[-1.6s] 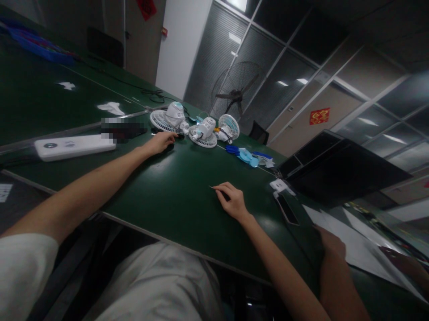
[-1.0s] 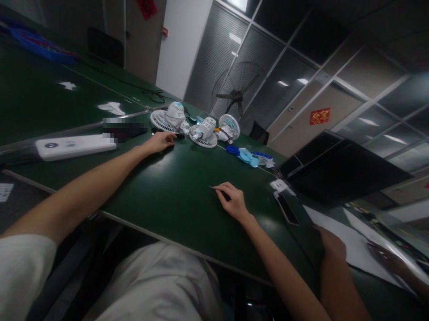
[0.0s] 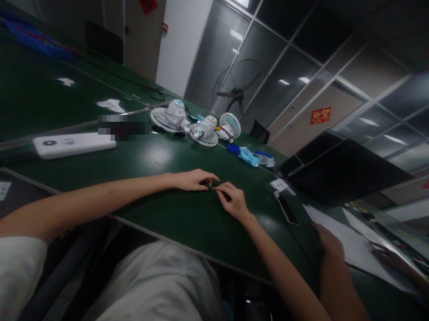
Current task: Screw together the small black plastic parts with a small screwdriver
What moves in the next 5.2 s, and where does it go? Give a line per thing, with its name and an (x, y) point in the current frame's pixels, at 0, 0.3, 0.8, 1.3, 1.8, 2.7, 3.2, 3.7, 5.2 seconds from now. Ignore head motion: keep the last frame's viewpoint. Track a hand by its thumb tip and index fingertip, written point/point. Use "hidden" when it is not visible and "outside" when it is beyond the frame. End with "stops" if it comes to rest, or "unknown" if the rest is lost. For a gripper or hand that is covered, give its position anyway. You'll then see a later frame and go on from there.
small black plastic part: (207, 183) (209, 186) (206, 185) (181, 148) (174, 147) (174, 147) (174, 147) (174, 147) (204, 179)
left hand: (209, 190)/(220, 183) (211, 195)/(223, 187) (208, 193)/(217, 188) (183, 155)/(186, 151) (174, 141)/(171, 142) (169, 147)/(171, 145) (170, 145)/(172, 142) (170, 147)/(169, 145) (202, 181)/(205, 179)

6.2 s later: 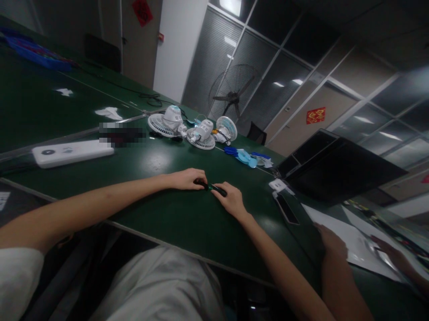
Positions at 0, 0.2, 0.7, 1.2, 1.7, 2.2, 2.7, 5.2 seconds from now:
small black plastic part: (203, 184) (203, 183) (204, 185) (205, 186) (204, 186) (204, 185) (204, 186) (168, 152)
left hand: (204, 189)/(207, 187) (204, 189)/(206, 186) (207, 193)/(207, 189) (208, 194)/(209, 190) (208, 193)/(209, 190) (208, 193)/(208, 190) (208, 194)/(208, 191) (172, 151)/(170, 150)

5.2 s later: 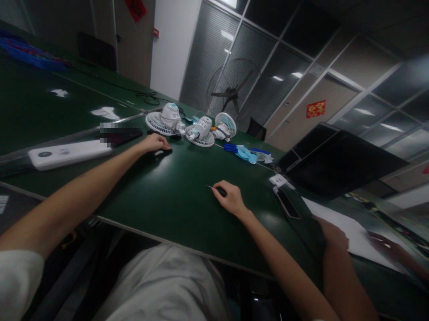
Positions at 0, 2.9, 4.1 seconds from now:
small black plastic part: (167, 151) (203, 184) (185, 158)
left hand: (171, 150)/(168, 149) (205, 190)/(209, 188) (186, 160)/(186, 159)

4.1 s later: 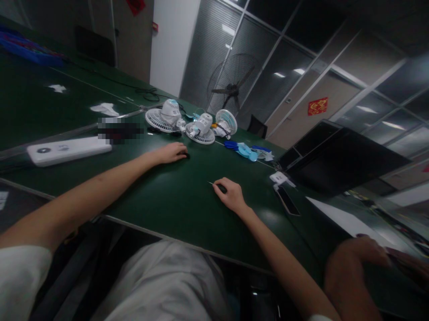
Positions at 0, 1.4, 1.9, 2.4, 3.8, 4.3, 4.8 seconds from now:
small black plastic part: (185, 155) (167, 143) stops
left hand: (186, 158)/(186, 156) (162, 136)/(163, 135) (163, 136)/(163, 134) (166, 136)/(165, 134) (171, 140)/(168, 140) (169, 140)/(167, 140) (172, 143)/(172, 142)

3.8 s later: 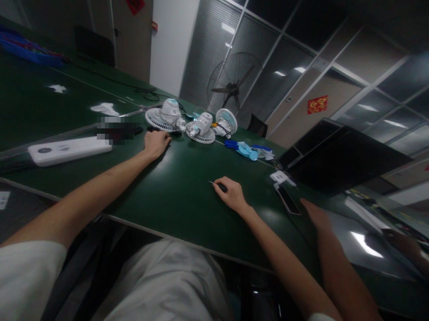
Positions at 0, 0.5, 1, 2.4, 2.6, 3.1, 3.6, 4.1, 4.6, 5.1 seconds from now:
small black plastic part: (168, 141) (167, 140) (169, 141) (206, 178) (207, 179) (207, 178) (208, 178) (208, 181) stops
left hand: (172, 139)/(168, 139) (169, 139)/(168, 139) (173, 142)/(172, 142) (207, 185)/(213, 180) (207, 184)/(213, 178) (208, 184)/(213, 178) (208, 183)/(213, 179) (210, 188)/(216, 182) (210, 186)/(210, 181) (210, 188)/(211, 184)

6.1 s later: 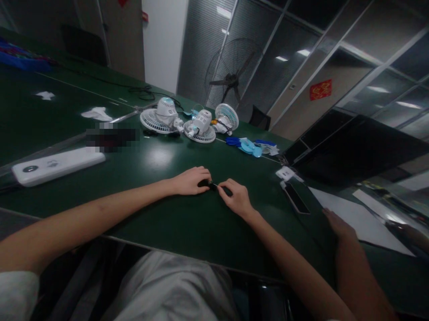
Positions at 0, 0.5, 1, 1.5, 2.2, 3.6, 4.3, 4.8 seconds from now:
small black plastic part: (207, 185) (207, 184) (190, 163) (195, 163) (201, 167) (177, 153) stops
left hand: (209, 189)/(210, 185) (210, 189)/(213, 183) (192, 166)/(194, 164) (194, 166)/(196, 164) (197, 169)/(200, 167) (173, 152)/(174, 148) (176, 146)/(174, 144) (178, 152)/(177, 150)
right hand: (219, 189)/(219, 187) (220, 187)/(221, 186) (225, 191)/(223, 190) (224, 192)/(222, 191) (225, 192)/(221, 191) (228, 184)/(225, 182) stops

